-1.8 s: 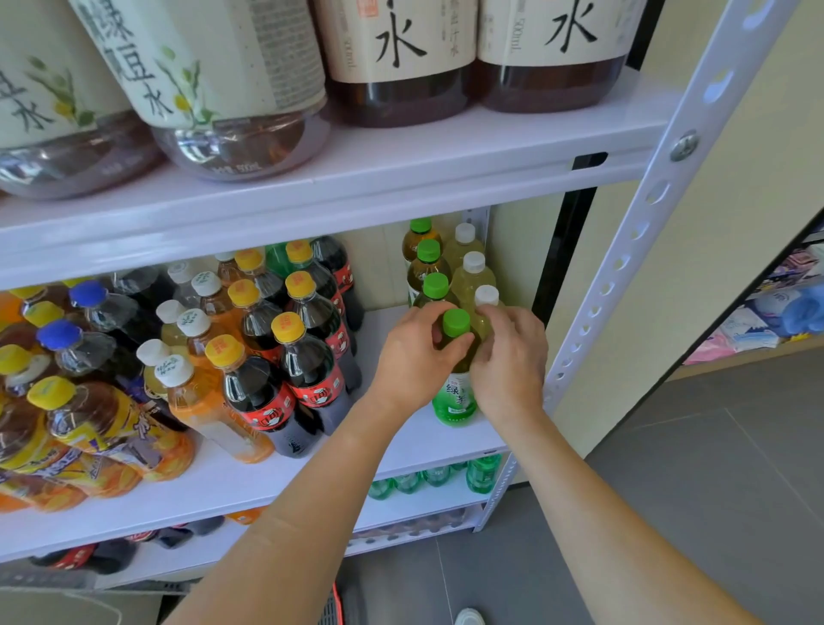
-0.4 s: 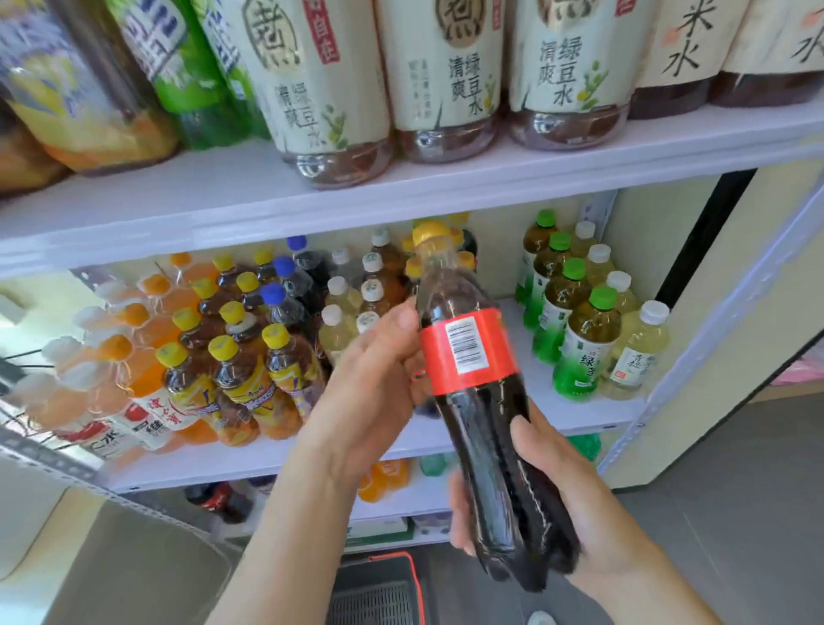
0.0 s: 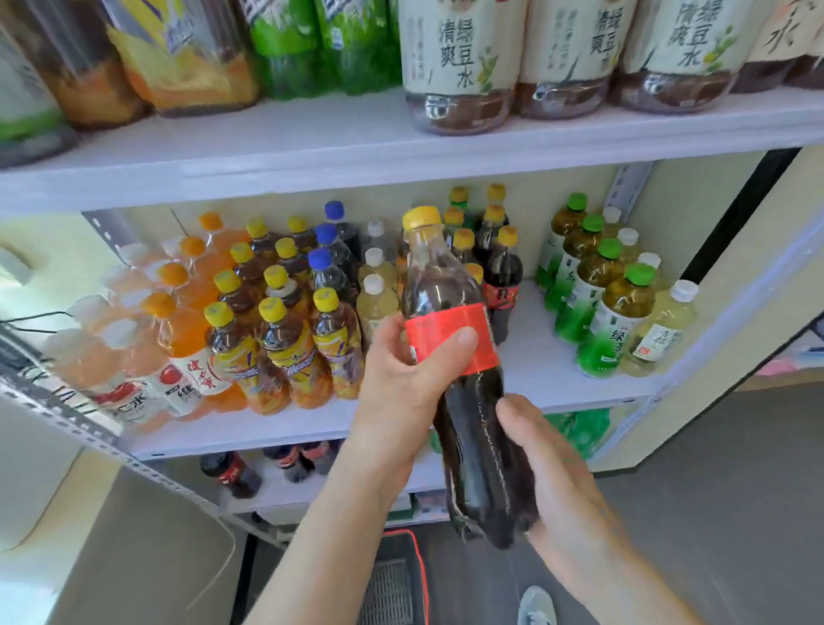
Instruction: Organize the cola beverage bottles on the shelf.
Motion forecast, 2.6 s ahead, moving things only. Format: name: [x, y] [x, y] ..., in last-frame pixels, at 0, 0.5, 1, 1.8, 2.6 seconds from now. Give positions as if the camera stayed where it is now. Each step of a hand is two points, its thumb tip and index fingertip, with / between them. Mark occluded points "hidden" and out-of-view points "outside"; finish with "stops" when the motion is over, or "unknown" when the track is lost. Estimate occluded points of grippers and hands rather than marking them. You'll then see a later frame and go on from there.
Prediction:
cola bottle with yellow cap: [466, 384] [538, 376] [626, 318] [661, 301] [658, 305]
left hand: [475, 337]/[450, 325] [507, 300]/[516, 304] [631, 266]/[574, 247] [662, 253]/[621, 232] [706, 241]/[649, 253]
right hand: [492, 405]/[457, 406] [579, 386]/[499, 413] [643, 323]/[625, 310] [658, 327]/[640, 297] [616, 360]/[628, 303]

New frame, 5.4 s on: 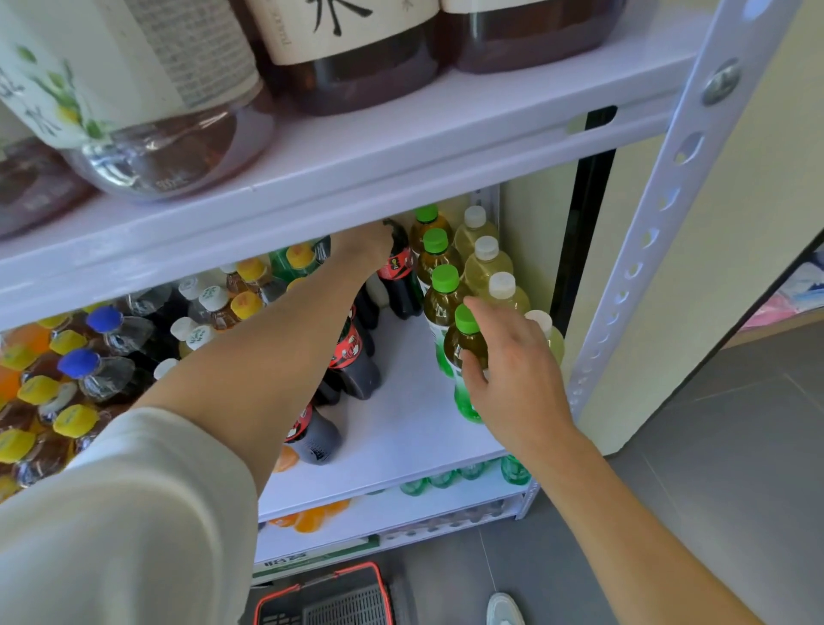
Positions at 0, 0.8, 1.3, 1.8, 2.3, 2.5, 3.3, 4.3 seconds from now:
cola bottle with yellow cap: [350, 354] [346, 371] [293, 491] [299, 482] [322, 499] [308, 486] [298, 487] [296, 469]
right hand: [464, 351]/[468, 295] [424, 459]/[417, 410] [373, 592]/[350, 529] [385, 522]/[367, 463] [403, 496]/[376, 470] [394, 514]/[376, 451] [381, 542]/[393, 427] [382, 551]/[400, 432]

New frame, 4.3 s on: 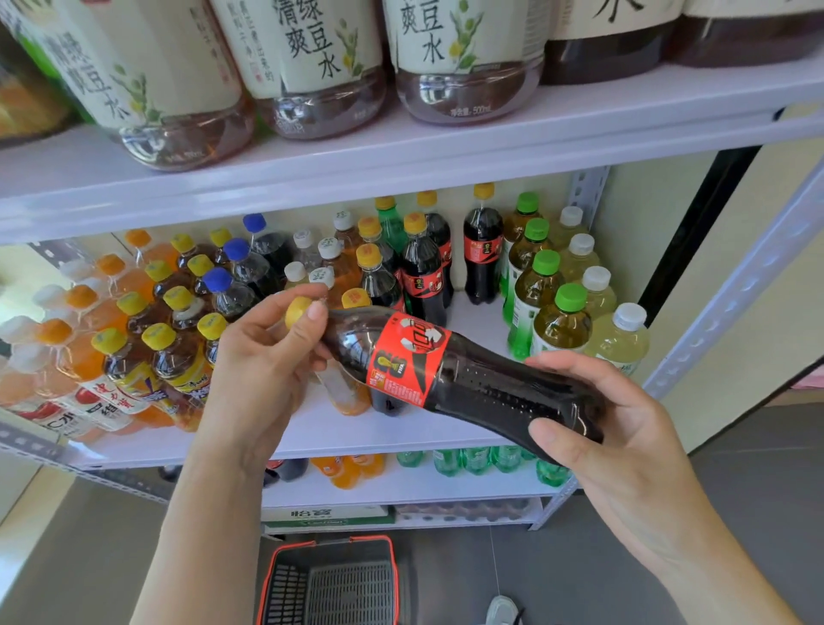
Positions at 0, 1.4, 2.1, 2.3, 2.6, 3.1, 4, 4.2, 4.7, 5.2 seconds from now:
cola bottle with yellow cap: [448, 374] [480, 374] [491, 295] [495, 281] [493, 274] [486, 270] stops
cola bottle with yellow cap: [421, 272] [421, 272] [421, 272] [421, 272] [421, 272] [442, 291] [422, 397] [418, 394] [403, 386] [413, 372]
left hand: [318, 310]/[331, 294] [427, 271]/[410, 285] [492, 248]/[468, 232] [495, 238]/[476, 224] [495, 239]/[475, 210] [446, 259]/[433, 241] [296, 295]/[322, 301] [283, 298]/[311, 305] [276, 291]/[300, 327] [286, 298]/[299, 325]
right hand: [535, 437]/[532, 364] [509, 461]/[525, 386] [553, 326]/[565, 280] [548, 331]/[562, 278] [549, 329]/[571, 276] [576, 354]/[575, 310] [523, 408]/[466, 428] [522, 402]/[474, 417] [493, 434]/[484, 377] [524, 357]/[502, 336]

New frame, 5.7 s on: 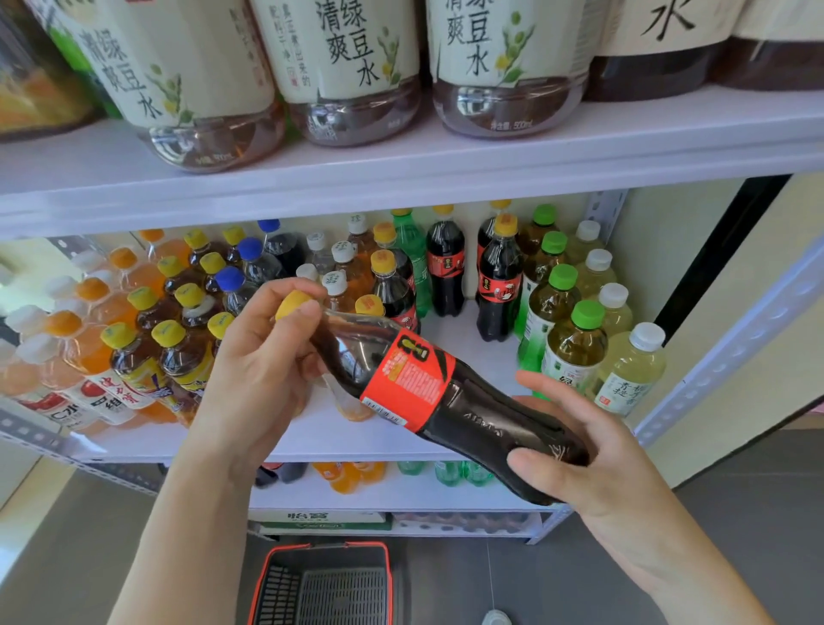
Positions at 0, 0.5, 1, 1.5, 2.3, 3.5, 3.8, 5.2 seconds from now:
cola bottle with yellow cap: [434, 396] [437, 400] [468, 391] [491, 396] [517, 311] [507, 307] stops
cola bottle with yellow cap: [445, 262] [445, 262] [445, 262] [445, 262] [445, 262] [463, 321] [455, 419] [454, 391]
left hand: [316, 308]/[329, 299] [343, 291]/[351, 324] [380, 297]/[375, 322] [478, 312]/[465, 316] [531, 263]/[511, 251] [466, 269]/[445, 259] [374, 284]/[375, 314] [336, 329]/[343, 368]
right hand: [515, 468]/[511, 378] [486, 499]/[493, 414] [505, 475]/[525, 405] [501, 476]/[508, 431] [569, 353]/[587, 293] [551, 448]/[537, 432] [536, 430]/[484, 450] [559, 425]/[552, 356]

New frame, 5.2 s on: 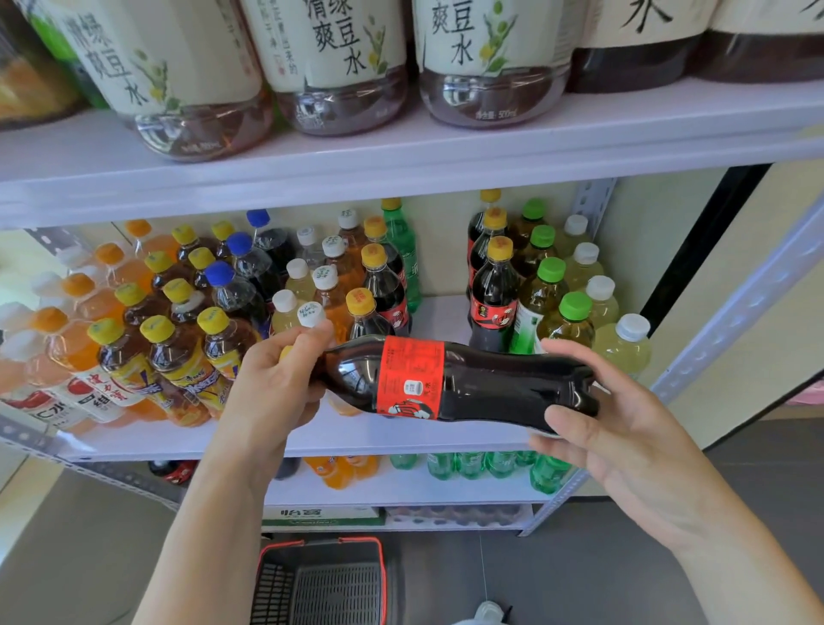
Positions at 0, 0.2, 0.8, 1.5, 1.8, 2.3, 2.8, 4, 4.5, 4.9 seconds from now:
cola bottle with yellow cap: [444, 381] [453, 379] [473, 387] [473, 385] [471, 384] [456, 394] [489, 381] [518, 337] [512, 331] [512, 331]
cola bottle with yellow cap: [367, 322] [367, 322] [367, 322] [367, 322] [367, 322] [367, 322] [367, 322] [367, 322] [404, 348] [418, 399]
left hand: [327, 321]/[334, 359] [336, 319]/[331, 354] [348, 320]/[363, 358] [359, 331]/[368, 333] [362, 316]/[368, 347] [359, 315]/[367, 333] [439, 303]/[428, 317] [541, 300]/[515, 278] [423, 295]/[423, 275] [442, 379]/[417, 375]
right hand: [545, 411]/[539, 345] [579, 379]/[547, 337] [577, 391]/[559, 358] [591, 386]/[549, 359] [551, 415]/[549, 345] [513, 468]/[498, 392] [519, 454]/[536, 392] [553, 350]/[574, 296] [570, 348]/[572, 315] [508, 391]/[495, 378]

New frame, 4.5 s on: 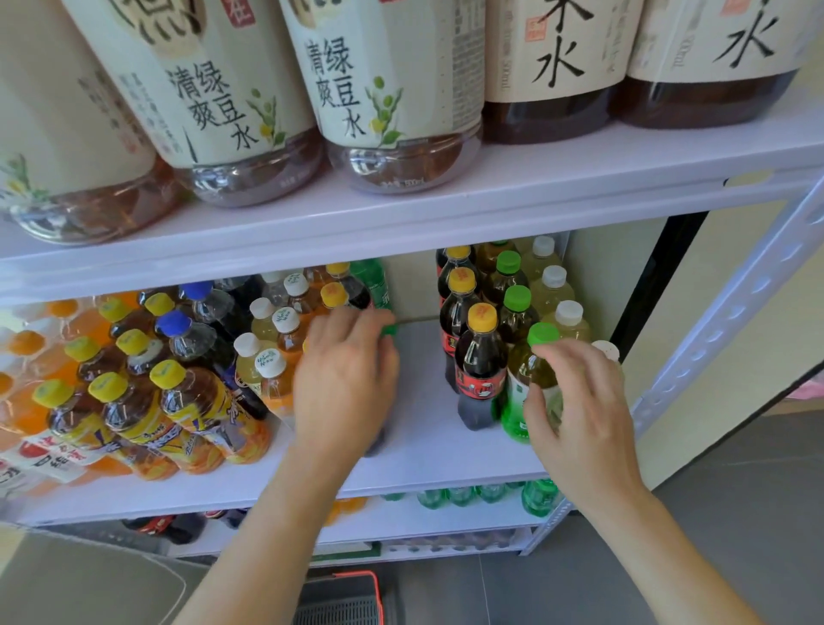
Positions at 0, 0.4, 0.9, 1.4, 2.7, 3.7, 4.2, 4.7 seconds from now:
cola bottle with yellow cap: [354, 406] [369, 463] [334, 517] [293, 550] [275, 545] [316, 496] [383, 476] [412, 465]
left hand: [381, 338]/[381, 317] [406, 426]/[379, 424] [225, 343]/[211, 399] [209, 337]/[221, 372] [212, 339]/[222, 364] [243, 343]/[249, 371] [289, 346]/[302, 373] [312, 352]/[317, 372]
right hand: [537, 385]/[536, 350] [472, 438]/[460, 422] [495, 434]/[412, 497] [459, 515]/[413, 504] [437, 534]/[395, 495] [500, 463]/[423, 488] [533, 470]/[497, 447] [488, 519]/[494, 415]

